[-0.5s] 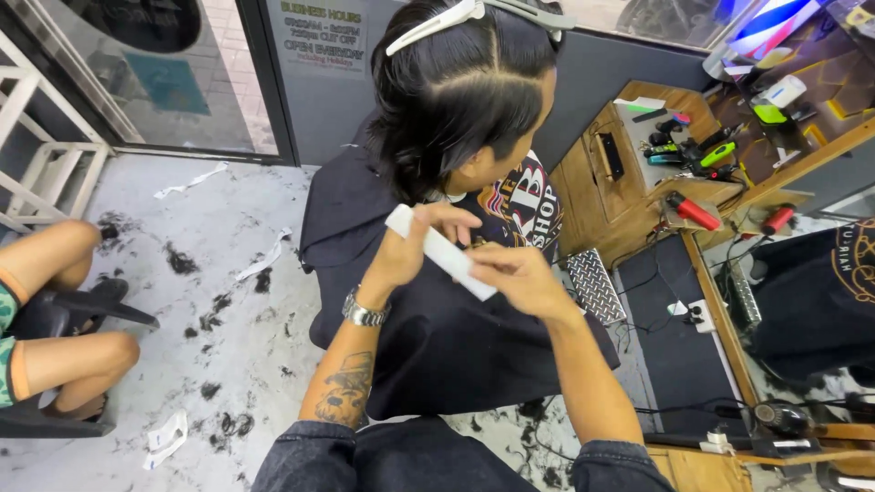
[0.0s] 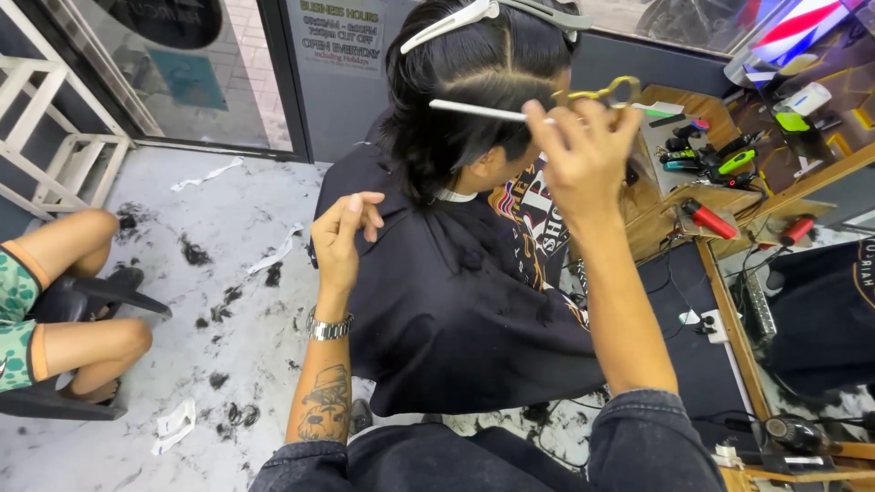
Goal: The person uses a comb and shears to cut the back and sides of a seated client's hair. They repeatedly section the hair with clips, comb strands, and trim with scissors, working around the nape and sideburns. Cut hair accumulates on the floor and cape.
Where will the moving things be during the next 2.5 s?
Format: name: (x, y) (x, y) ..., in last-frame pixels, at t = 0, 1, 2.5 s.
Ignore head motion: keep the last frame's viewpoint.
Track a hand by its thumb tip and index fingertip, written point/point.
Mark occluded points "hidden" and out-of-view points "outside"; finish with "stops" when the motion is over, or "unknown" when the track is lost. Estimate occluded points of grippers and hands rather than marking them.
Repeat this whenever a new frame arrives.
white comb: (492, 112) (503, 234) (504, 142)
gold-handled shears: (615, 97) (610, 164) (620, 64)
left hand: (354, 198)/(381, 196) (495, 295)/(502, 257) (489, 112)/outside
right hand: (552, 120)/(528, 108) (585, 209)/(549, 218) (582, 111)/(535, 120)

